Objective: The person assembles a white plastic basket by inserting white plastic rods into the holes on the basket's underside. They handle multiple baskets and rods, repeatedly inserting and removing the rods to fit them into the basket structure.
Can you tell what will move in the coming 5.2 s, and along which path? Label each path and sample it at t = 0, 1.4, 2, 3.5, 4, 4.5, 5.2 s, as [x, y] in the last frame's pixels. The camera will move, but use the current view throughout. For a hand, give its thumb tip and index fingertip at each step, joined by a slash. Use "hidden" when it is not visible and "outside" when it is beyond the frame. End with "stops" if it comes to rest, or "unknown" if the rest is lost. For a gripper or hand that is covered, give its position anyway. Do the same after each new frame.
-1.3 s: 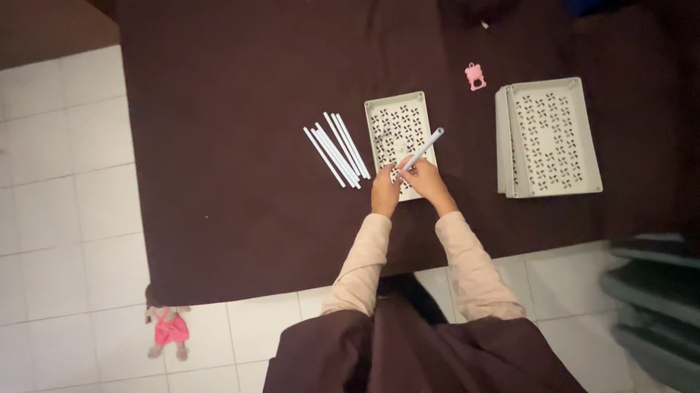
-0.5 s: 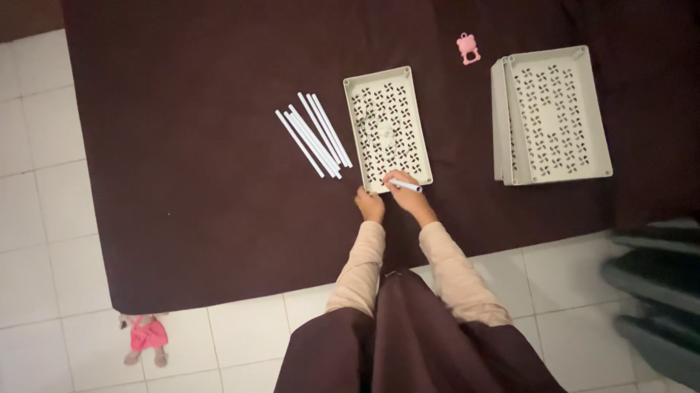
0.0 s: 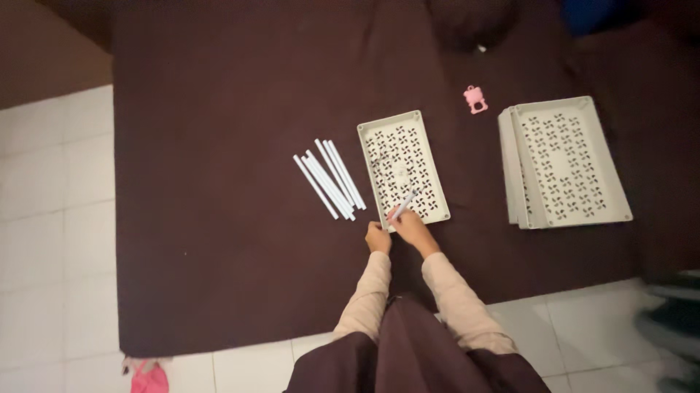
white perforated plastic basket: [402, 170] [400, 157] [405, 166] [389, 125] [403, 151] [396, 165] [386, 143]
white plastic rod: [404, 205] [394, 210] [411, 202] [420, 147] [424, 153] [419, 155] [438, 151]
left hand: [384, 220]/[381, 219] [385, 215]/[384, 208] [397, 223]/[393, 227] [363, 165]/[359, 164] [354, 158]/[357, 160] [354, 162]/[355, 168] [367, 161]/[357, 163]
right hand: [387, 216]/[386, 214] [388, 216]/[387, 214] [394, 216]/[394, 214] [386, 160]/[390, 149] [392, 155]/[393, 152] [384, 164]/[386, 165] [396, 157]/[404, 156]

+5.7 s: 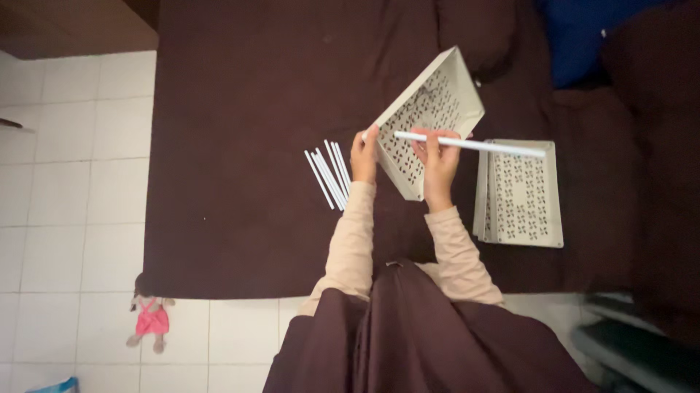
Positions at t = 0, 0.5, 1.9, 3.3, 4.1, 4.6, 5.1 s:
white perforated plastic basket: [427, 120] [436, 120] [422, 157] [263, 148] [357, 139] [367, 143] [373, 141]
white plastic rod: [469, 144] [450, 142] [426, 134] [237, 179] [340, 177] [376, 194] [376, 194]
white plastic rod: hidden hidden hidden [341, 180] [444, 147] [447, 168] [437, 182]
left hand: [373, 126]/[379, 128] [377, 137]/[383, 136] [393, 175]/[382, 171] [278, 212]/[269, 212] [362, 197]/[355, 194] [413, 208]/[407, 195] [421, 198]/[419, 186]
right hand: [433, 135]/[434, 134] [410, 142]/[415, 140] [419, 189]/[419, 182] [342, 194]/[349, 181] [426, 168]/[436, 163] [425, 179]/[429, 174] [423, 185]/[427, 182]

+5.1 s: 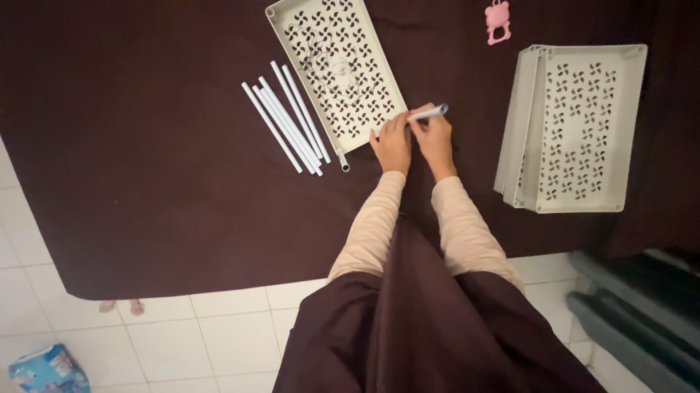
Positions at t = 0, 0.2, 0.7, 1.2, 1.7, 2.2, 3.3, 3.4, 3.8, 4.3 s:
white perforated plastic basket: [338, 70] [336, 66] [346, 66] [338, 68] [347, 74] [349, 67] [395, 86] [395, 86] [395, 86] [399, 79]
white plastic rod: [428, 114] [428, 125] [436, 111] [492, 1] stops
white plastic rod: hidden hidden hidden [303, 110] [303, 110] [303, 110] [303, 110] [303, 111] [295, 120] [355, 99]
left hand: [407, 129]/[405, 114] [408, 126]/[407, 116] [403, 129]/[400, 110] [317, 172]/[321, 167] [287, 155]/[273, 150] [315, 131]/[311, 113] [309, 150]/[300, 136] [307, 149]/[302, 138] [305, 150]/[295, 136] [339, 143]/[320, 121]
right hand: [409, 117]/[414, 113] [408, 120]/[420, 122] [419, 112]/[426, 110] [378, 120]/[382, 117] [318, 142]/[321, 120] [334, 130]/[339, 115] [327, 133]/[320, 122] [310, 137]/[312, 119] [309, 142]/[309, 129] [337, 116]/[338, 111]

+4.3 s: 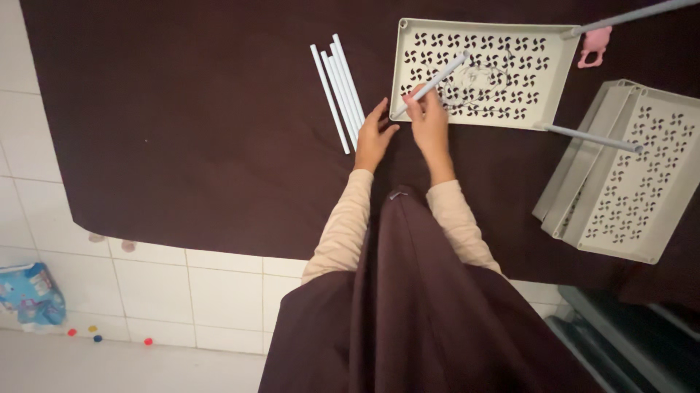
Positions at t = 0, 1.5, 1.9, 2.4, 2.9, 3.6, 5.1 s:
white perforated plastic basket: [482, 74] [478, 58] [483, 49] [486, 51] [486, 51] [488, 53] [562, 91]
white plastic rod: [431, 84] [400, 127] [490, 145] [503, 155] [503, 155] [503, 155] [556, 203]
white plastic rod: hidden hidden [353, 96] [356, 83] [436, 69] [413, 106] [576, 120]
left hand: [397, 126]/[384, 98] [391, 117]/[394, 112] [464, 137]/[461, 134] [359, 117]/[359, 107] [386, 112]/[385, 101] [402, 111]/[398, 94] [499, 172]/[511, 164]
right hand: [409, 99]/[411, 94] [448, 114]/[462, 102] [449, 142]/[461, 131] [369, 120]/[370, 109] [413, 99]/[422, 87] [404, 105]/[405, 94] [481, 152]/[478, 141]

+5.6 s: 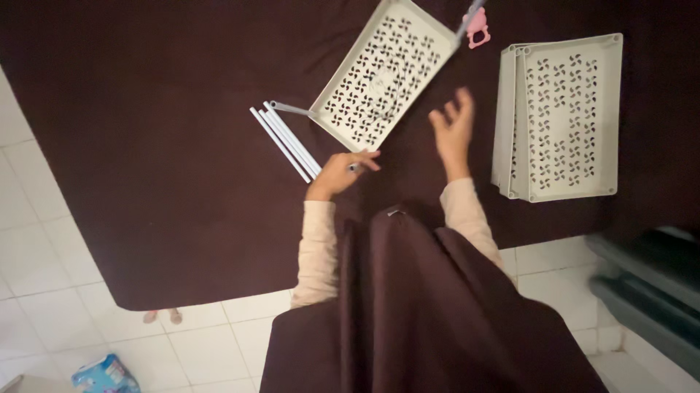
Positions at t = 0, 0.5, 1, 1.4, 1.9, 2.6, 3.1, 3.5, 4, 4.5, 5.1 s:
white perforated plastic basket: [383, 76] [378, 83] [374, 76] [415, 93] stops
white perforated plastic basket: [572, 118] [572, 118] [572, 118] [572, 118] [447, 103] [491, 69] [403, 25] [357, 65] [352, 76] [338, 100] [351, 96]
white plastic rod: [469, 21] [469, 21] [475, 60] [390, 82] stops
white plastic rod: [357, 164] [329, 144] [343, 150] [295, 207] [295, 207] [295, 207] [295, 207] [295, 207] hidden hidden hidden
left hand: [360, 170]/[376, 162] [335, 149]/[338, 144] [332, 157]/[324, 147] [414, 142]/[404, 128] [413, 154]/[395, 122] [432, 142]/[418, 104] [297, 66]/[275, 68] [297, 141]/[290, 129] [297, 150]/[303, 139] [319, 148]/[314, 132] [331, 158]/[332, 144]
right hand: [433, 114]/[463, 87] [452, 61]/[500, 26] [457, 62]/[459, 55] [483, 131]/[495, 119] [469, 158]/[500, 149] [452, 160]/[476, 145] [492, 67]/[482, 46] [468, 52]/[456, 40] [474, 35]/[458, 38] [361, 115]/[377, 95] [367, 127]/[386, 105]

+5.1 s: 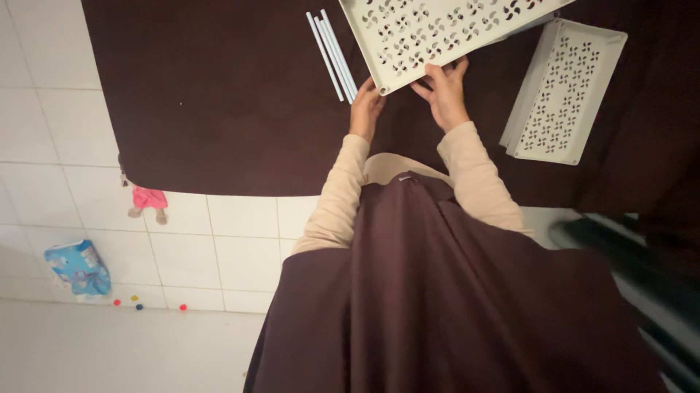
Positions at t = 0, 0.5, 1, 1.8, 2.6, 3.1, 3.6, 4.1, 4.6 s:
white perforated plastic basket: [437, 26] [449, 14] [431, 22] [424, 22] [448, 14] [465, 15] [435, 17] [442, 3] [440, 6]
white plastic rod: [532, 23] [532, 23] [532, 23] [532, 23] [532, 23] [532, 23] [633, 80] hidden hidden
left hand: [375, 90]/[378, 75] [382, 82]/[379, 70] [379, 88]/[374, 76] [375, 84]/[373, 74] [376, 81]/[372, 70] [389, 86]/[373, 57] [519, 44]/[523, 17] [520, 46]/[526, 35] [515, 56]/[520, 45]
right hand: [430, 66]/[453, 48] [433, 64]/[453, 44] [432, 64]/[460, 42] [426, 62]/[450, 43] [435, 61]/[446, 50] [522, 58]/[558, 39] [518, 64]/[526, 55] [507, 48]/[512, 43] [511, 53]/[516, 47]

